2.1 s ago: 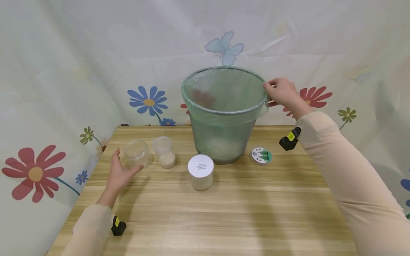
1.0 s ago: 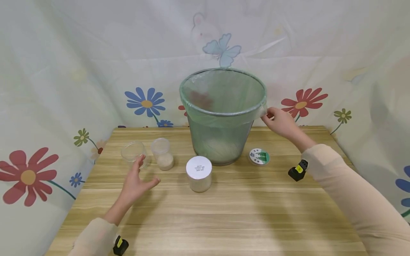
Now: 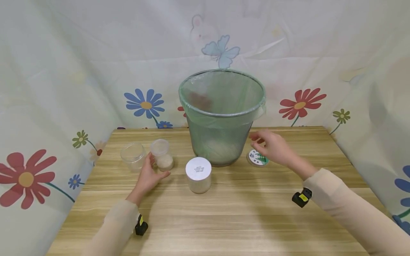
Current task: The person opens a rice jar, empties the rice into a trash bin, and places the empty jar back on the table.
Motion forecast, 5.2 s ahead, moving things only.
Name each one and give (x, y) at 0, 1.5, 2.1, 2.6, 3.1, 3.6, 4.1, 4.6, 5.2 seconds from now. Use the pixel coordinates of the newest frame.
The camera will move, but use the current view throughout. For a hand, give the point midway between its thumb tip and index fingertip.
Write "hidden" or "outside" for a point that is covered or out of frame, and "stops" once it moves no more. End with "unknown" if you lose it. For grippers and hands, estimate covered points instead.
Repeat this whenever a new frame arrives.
tall clear plastic rice jar: (163, 157) (163, 157) (158, 155) (164, 156) (175, 156) (189, 157) (203, 157) (210, 156) (215, 155)
translucent plastic screw lid: (160, 146) (159, 147) (158, 143) (169, 146) (185, 146) (202, 149) (218, 151) (226, 150) (232, 148)
left hand: (166, 160) (170, 161) (165, 159) (169, 161) (176, 160) (188, 160) (201, 160) (208, 159) (214, 156)
right hand: (253, 141) (240, 158) (235, 158) (231, 156) (227, 153) (225, 150) (224, 146) (226, 148) (230, 146)

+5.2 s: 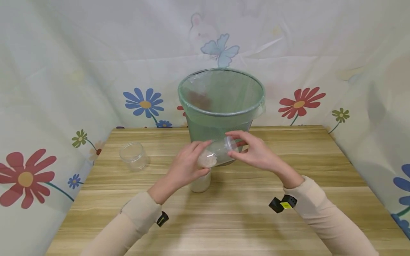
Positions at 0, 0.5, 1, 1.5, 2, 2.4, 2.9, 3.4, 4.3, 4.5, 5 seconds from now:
right hand: (230, 145) (231, 147) (231, 149) (231, 149) (230, 152) (230, 155) (230, 154) (230, 145) (230, 151) stops

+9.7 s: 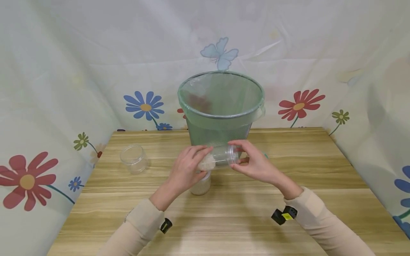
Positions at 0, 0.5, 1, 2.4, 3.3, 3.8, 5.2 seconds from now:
tall clear plastic rice jar: (215, 157) (215, 158) (211, 157) (197, 156) (188, 155) (183, 153) (166, 126)
translucent plastic screw lid: (234, 154) (235, 156) (242, 158) (265, 158) (278, 161) stops
left hand: (213, 159) (212, 159) (205, 159) (194, 158) (186, 159) (180, 156) (160, 130)
right hand: (232, 154) (235, 156) (240, 157) (263, 155) (276, 158) (274, 158) (279, 132)

